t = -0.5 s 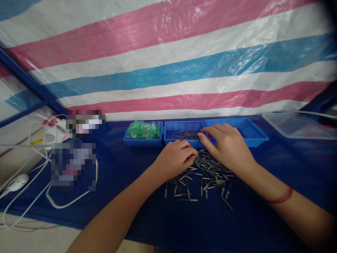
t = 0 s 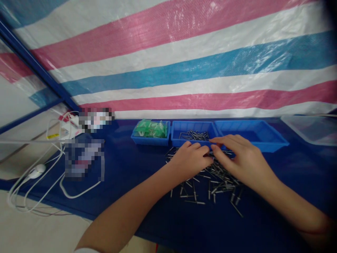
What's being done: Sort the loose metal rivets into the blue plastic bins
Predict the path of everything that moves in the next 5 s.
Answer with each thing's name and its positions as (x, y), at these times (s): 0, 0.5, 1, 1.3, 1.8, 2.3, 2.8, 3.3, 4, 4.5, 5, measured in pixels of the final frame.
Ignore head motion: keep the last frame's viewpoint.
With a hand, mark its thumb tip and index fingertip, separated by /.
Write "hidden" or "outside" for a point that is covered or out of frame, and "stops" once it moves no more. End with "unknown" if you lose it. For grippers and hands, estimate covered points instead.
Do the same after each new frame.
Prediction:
left hand: (208, 162)/(208, 162) (214, 164)/(210, 156) (216, 166)/(209, 158) (216, 166)/(209, 160) (211, 151)/(210, 152) (209, 148)/(210, 148) (216, 157)/(213, 157) (214, 155)/(211, 154) (202, 157)/(205, 155) (217, 168)/(212, 165) (211, 163)/(207, 163)
right hand: (214, 148)/(210, 145) (211, 151)/(208, 150) (212, 152)/(209, 154) (212, 153)/(209, 155) (211, 152)/(207, 146) (213, 154)/(209, 151) (214, 152)/(213, 151) (215, 151)/(213, 151) (215, 137)/(214, 135) (220, 145)/(215, 145) (216, 148)/(213, 148)

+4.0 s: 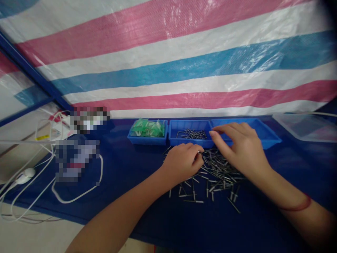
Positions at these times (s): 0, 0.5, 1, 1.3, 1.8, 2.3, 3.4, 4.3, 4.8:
left hand: (200, 156)/(204, 154) (215, 167)/(210, 164) (209, 162)/(205, 162) (211, 158)/(206, 159) (206, 154)/(208, 155) (211, 153)/(209, 155) (197, 157)/(200, 155) (219, 174)/(212, 170) (218, 169)/(212, 166)
right hand: (213, 136)/(212, 134) (219, 144)/(213, 143) (214, 146)/(212, 147) (214, 148)/(212, 148) (208, 150)/(202, 150) (211, 151)/(204, 148) (220, 139)/(214, 137) (217, 148)/(212, 148) (215, 151)/(211, 151)

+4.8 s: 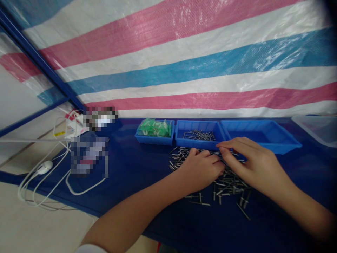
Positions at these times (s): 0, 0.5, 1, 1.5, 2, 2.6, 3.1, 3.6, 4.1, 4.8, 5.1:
metal rivet: hidden hidden hidden (215, 150) (217, 148) (216, 143) hidden hidden hidden hidden hidden
left hand: (225, 172)/(219, 168) (221, 172)/(223, 173) (220, 169)/(225, 167) (214, 147)/(214, 147) (217, 153)/(218, 153) (215, 148)/(211, 146) (216, 163)/(216, 160) (221, 170)/(216, 166) (214, 164)/(212, 163) (216, 169)/(210, 164) (219, 164)/(212, 160)
right hand: (223, 152)/(219, 152) (220, 154)/(217, 154) (222, 152)/(220, 153) (216, 156)/(214, 152) (220, 151)/(219, 148) (221, 147)/(217, 145) (218, 134)/(217, 126) (223, 146)/(217, 144) (229, 145)/(223, 145) (225, 148)/(221, 147) (224, 150)/(220, 151)

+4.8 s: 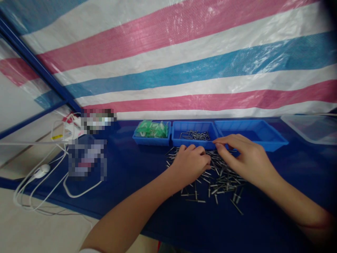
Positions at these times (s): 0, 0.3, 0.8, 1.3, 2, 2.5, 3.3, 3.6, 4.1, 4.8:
left hand: (211, 167)/(205, 164) (213, 163)/(207, 159) (209, 150)/(209, 149) (208, 149)/(209, 147) (205, 155)/(208, 149) (208, 166)/(210, 165) (222, 180)/(215, 175) (218, 175)/(214, 174) (207, 150)/(207, 150) (208, 147)/(207, 146)
right hand: (218, 147)/(214, 146) (217, 149)/(214, 150) (211, 154)/(207, 156) (212, 151)/(211, 148) (202, 134)/(204, 129) (220, 141)/(216, 139) (216, 146)/(212, 146) (216, 147)/(212, 146) (209, 151)/(206, 148) (212, 147)/(209, 146)

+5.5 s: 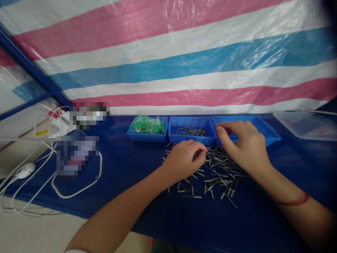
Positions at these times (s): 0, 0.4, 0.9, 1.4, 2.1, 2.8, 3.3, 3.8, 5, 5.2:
metal rivet: hidden hidden hidden (202, 144) (207, 143) (204, 132) hidden hidden hidden hidden
left hand: (205, 154)/(207, 155) (243, 206)/(241, 190) (230, 192)/(231, 192) (200, 140)/(201, 139) (209, 149)/(208, 151) (201, 143)/(196, 129) (212, 174)/(207, 173) (216, 176)/(210, 173) (202, 143)/(203, 141) (201, 143)/(201, 142)
right hand: (220, 131)/(217, 129) (222, 134)/(217, 132) (219, 137)/(214, 136) (204, 152)/(200, 150) (209, 145)/(209, 145) (208, 136)/(206, 137) (217, 136)/(214, 137) (214, 141)/(210, 141) (204, 145)/(200, 147) (206, 144)/(205, 143)

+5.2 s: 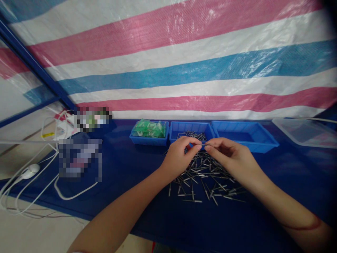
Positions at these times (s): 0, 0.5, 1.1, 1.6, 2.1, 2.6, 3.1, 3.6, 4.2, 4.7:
metal rivet: (204, 145) (201, 134) hidden hidden hidden hidden hidden hidden hidden hidden
metal rivet: hidden hidden hidden hidden (201, 147) (202, 146) (203, 146) (201, 131) hidden hidden
left hand: (201, 147)/(201, 146) (196, 141)/(197, 137) (225, 190)/(219, 188) (222, 184)/(218, 184) (202, 151)/(203, 153) (204, 151)/(204, 151) (207, 152)/(203, 150) (201, 146)/(195, 139) (190, 218)/(190, 171) (200, 199)/(195, 164)
right hand: (206, 149)/(205, 148) (207, 133)/(208, 136) (213, 140)/(210, 139) (209, 145)/(206, 145) (203, 148)/(202, 150) (204, 147)/(202, 146) (208, 146)/(204, 145) (205, 137)/(204, 137) (237, 211)/(234, 187) (216, 188)/(209, 181)

